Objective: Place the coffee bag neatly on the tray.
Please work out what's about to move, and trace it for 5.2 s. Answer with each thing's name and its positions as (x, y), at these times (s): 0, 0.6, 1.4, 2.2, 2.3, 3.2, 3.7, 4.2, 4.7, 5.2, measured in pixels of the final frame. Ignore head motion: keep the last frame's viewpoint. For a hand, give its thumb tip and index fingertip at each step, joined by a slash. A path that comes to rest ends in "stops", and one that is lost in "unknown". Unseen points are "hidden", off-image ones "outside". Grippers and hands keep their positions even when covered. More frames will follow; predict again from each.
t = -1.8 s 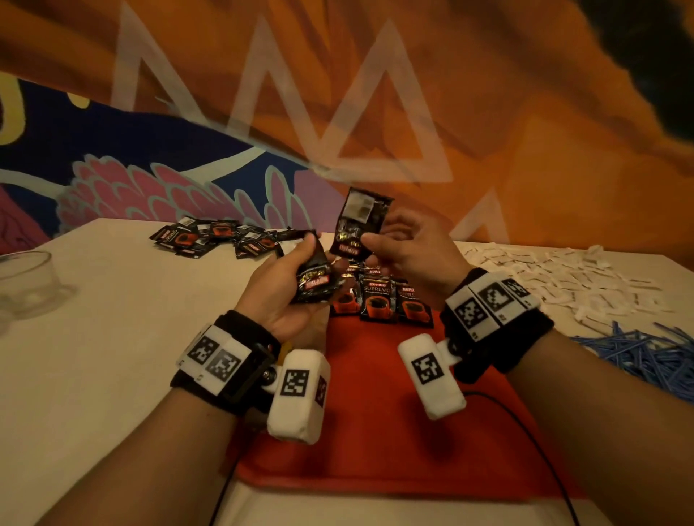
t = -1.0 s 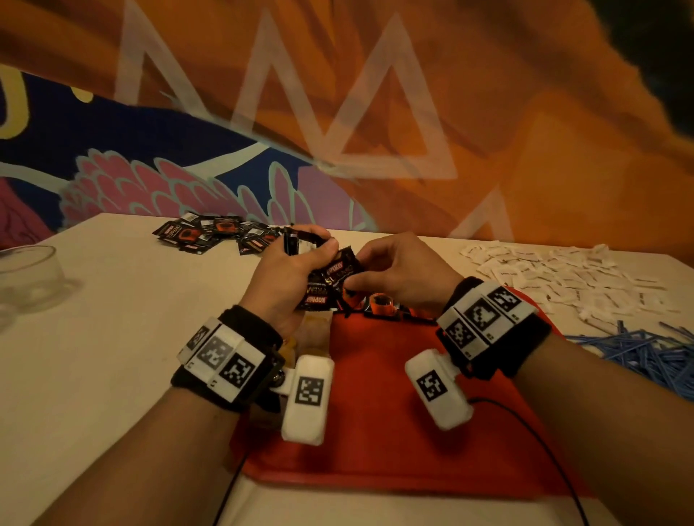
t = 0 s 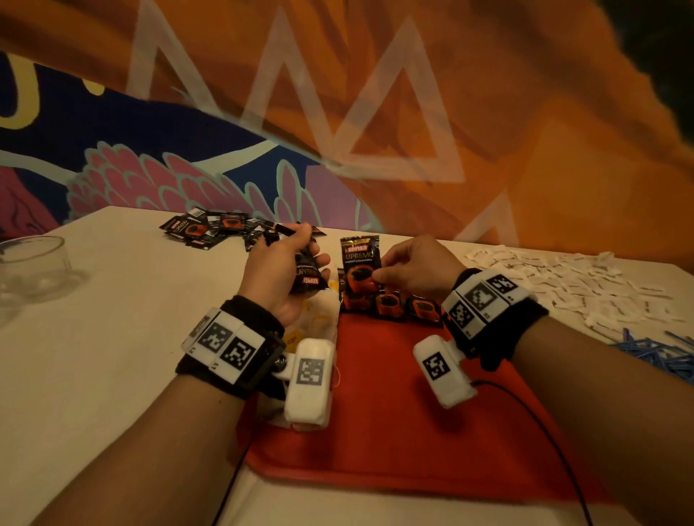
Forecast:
small stack of black coffee sachets: (303, 266) (301, 266) (321, 267) (323, 288) (322, 275) (318, 264) (305, 262) (305, 267) (306, 266) (329, 272)
black coffee sachet with red cup: (361, 266) (353, 297) (358, 302) stops
black coffee sachet with red cup: hidden hidden hidden (368, 268) (365, 274) (360, 265) (388, 271) (391, 298) (388, 302) (392, 306)
left hand: (311, 226)/(310, 227) (309, 231)/(307, 228) (331, 260)/(341, 235) (349, 234)/(369, 249) (352, 247)/(354, 234) (344, 245)/(342, 225) (317, 226)/(317, 225) (318, 233)/(318, 226) (321, 233)/(318, 228) (334, 257)/(346, 238)
right hand: (371, 276)/(379, 277) (360, 302)/(370, 297) (373, 260)/(379, 265) (380, 253)/(374, 247) (379, 258)/(367, 248) (362, 279)/(365, 270) (401, 273)/(401, 270) (398, 299)/(407, 299) (398, 299)/(405, 294) (389, 275)/(396, 276)

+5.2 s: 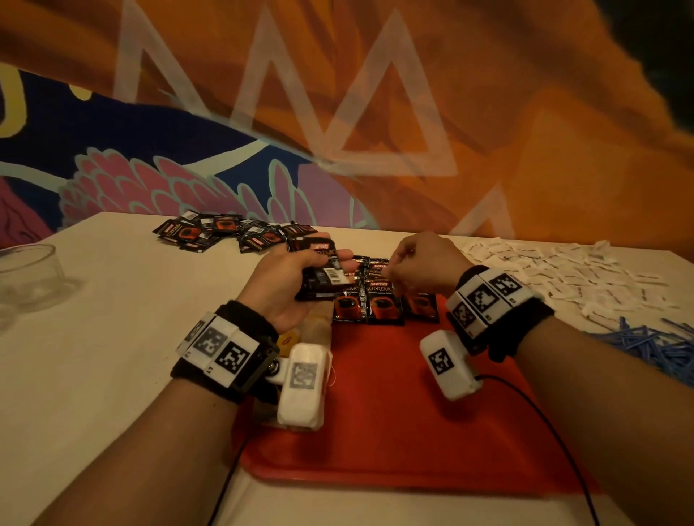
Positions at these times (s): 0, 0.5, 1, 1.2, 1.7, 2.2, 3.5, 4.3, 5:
small stack of black coffee sachets: (321, 271) (296, 243) (291, 239) (293, 243) (300, 247) (298, 257) (307, 274) (317, 270) (303, 274)
black coffee sachet with red cup: hidden (350, 249) (326, 242) (338, 243) (335, 256) (369, 260) (422, 303) (425, 305) (429, 307)
black coffee sachet with red cup: hidden hidden hidden hidden hidden hidden hidden (324, 241) (343, 233)
left hand: (326, 256)/(337, 236) (332, 238)/(321, 226) (318, 235)/(316, 211) (318, 225)/(314, 210) (329, 241)/(331, 224) (316, 223)/(321, 227) (319, 253)/(333, 243) (332, 249)/(328, 237) (327, 235)/(323, 239)
right hand: (382, 272)/(389, 272) (341, 267)/(354, 252) (326, 255)/(342, 246) (341, 260)/(349, 242) (350, 266)/(348, 254) (381, 273)/(381, 276) (428, 293)/(441, 285) (348, 285)/(355, 276) (364, 224)/(375, 210)

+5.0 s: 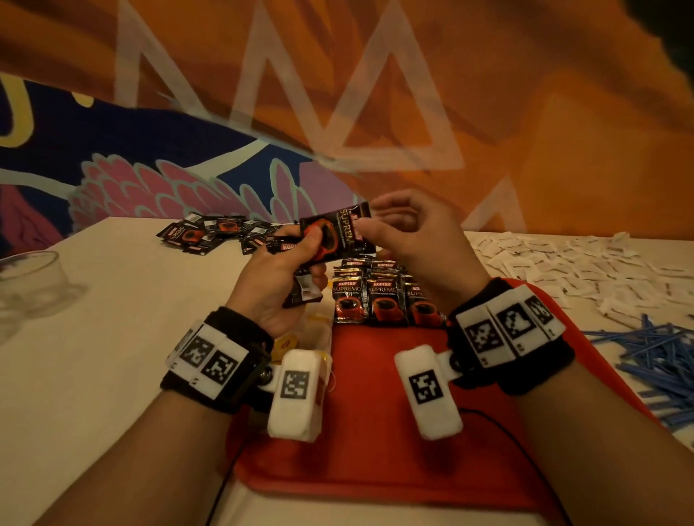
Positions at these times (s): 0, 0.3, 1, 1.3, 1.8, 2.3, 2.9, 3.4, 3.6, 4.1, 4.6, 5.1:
small stack of black coffee sachets: (298, 277) (296, 267) (315, 281) (303, 282) (276, 271) (280, 274) (298, 283) (315, 263) (310, 261) (295, 251) stops
black coffee sachet with red cup: (336, 233) (360, 252) (359, 272) (331, 269) (365, 299) (349, 307) (351, 313) stops
black coffee sachet with red cup: hidden hidden hidden hidden hidden hidden hidden (343, 255) (342, 255) (364, 252) (344, 256) (337, 275)
left hand: (322, 235)/(318, 239) (334, 241)/(334, 233) (346, 239)/(351, 248) (323, 226)/(340, 233) (281, 218)/(286, 234) (288, 230)/(286, 234) (310, 258)/(324, 244) (347, 254)/(345, 240) (347, 249)/(347, 245) (335, 231)/(323, 224) (330, 240)/(324, 228) (333, 240)/(325, 228)
right hand: (360, 223)/(371, 208) (371, 231)/(372, 226) (357, 222)/(360, 242) (343, 265)/(352, 272) (376, 300)/(382, 305) (354, 306)/(370, 307) (355, 288)/(371, 287) (337, 270)/(359, 257) (336, 277)/(356, 276) (353, 253)/(375, 252) (344, 260)/(359, 248) (347, 281)/(354, 285)

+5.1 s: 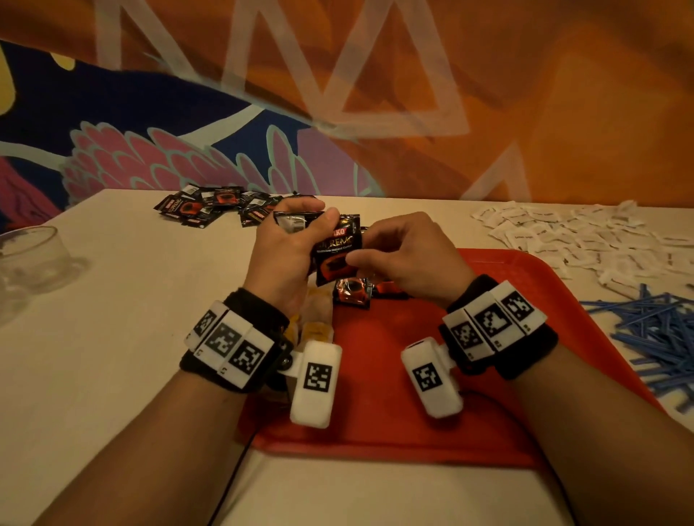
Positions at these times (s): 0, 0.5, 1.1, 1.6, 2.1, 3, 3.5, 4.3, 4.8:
small stack of black coffee sachets: (291, 223) (301, 222) (301, 243) (304, 245) hidden hidden hidden hidden hidden
black coffee sachet with red cup: (337, 249) (353, 252) (398, 278) (385, 290) (385, 293) stops
black coffee sachet with red cup: hidden hidden hidden hidden (311, 251) (306, 250) (323, 232) (336, 234) (366, 228)
left hand: (333, 213)/(324, 201) (342, 211)/(333, 199) (306, 198)/(312, 205) (311, 201)/(319, 210) (313, 224)/(336, 208) (309, 224)/(333, 212) (317, 200)/(345, 196) (326, 209)/(324, 204) (313, 194)/(308, 194)
right hand: (347, 254)/(355, 258) (367, 255)/(369, 254) (413, 284)/(419, 289) (395, 283)/(409, 274) (384, 276)/(385, 275) (388, 298)/(391, 264) (332, 238)/(335, 225) (345, 246)/(343, 240) (381, 242)/(380, 239)

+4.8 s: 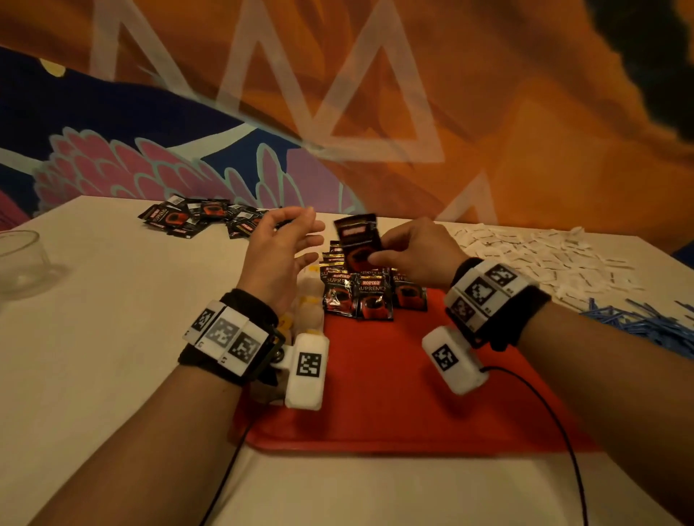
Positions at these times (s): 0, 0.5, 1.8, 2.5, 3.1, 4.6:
black coffee sachet with red cup: (374, 297) (374, 297) (374, 297) (368, 301) (352, 299) (352, 299)
black coffee sachet with red cup: (359, 242) (418, 295) hidden (396, 310) stops
loose bunch of black coffee sachets: (245, 221) (245, 221) (245, 221) (245, 221) hidden (231, 281)
left hand: (311, 209)/(306, 209) (315, 223)/(314, 220) (306, 221)/(306, 217) (306, 219)/(306, 215) (291, 203)/(295, 208) (232, 298)/(241, 271)
right hand: (371, 255)/(369, 252) (422, 308)/(428, 303) (339, 306)/(354, 273) (369, 316)/(369, 275) (345, 274)/(353, 255) (287, 274)/(296, 275)

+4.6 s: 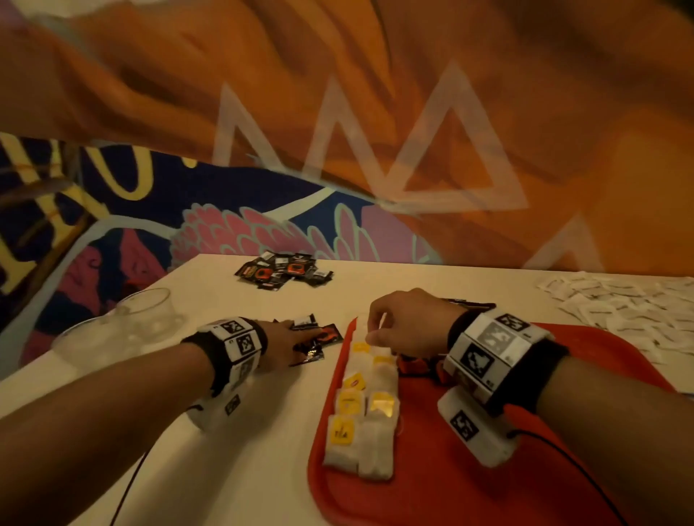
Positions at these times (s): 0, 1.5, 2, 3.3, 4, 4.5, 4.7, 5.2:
loose bunch of black coffee sachets: (310, 339) (263, 413) (246, 414) (397, 307) (447, 274) (461, 241) (461, 245) (458, 252)
left hand: (310, 352)/(320, 325) (245, 429)/(263, 390) (223, 431)/(242, 397) (402, 274)/(398, 249) (456, 220)/(433, 233) (475, 229)/(506, 224) (478, 240)/(500, 230) (471, 247)/(492, 238)
right hand: (361, 336)/(369, 336) (287, 392)/(297, 382) (272, 401)/(280, 397) (404, 284)/(389, 283) (440, 259)/(429, 263) (470, 233)/(460, 217) (470, 245)/(497, 209) (465, 258)/(475, 238)

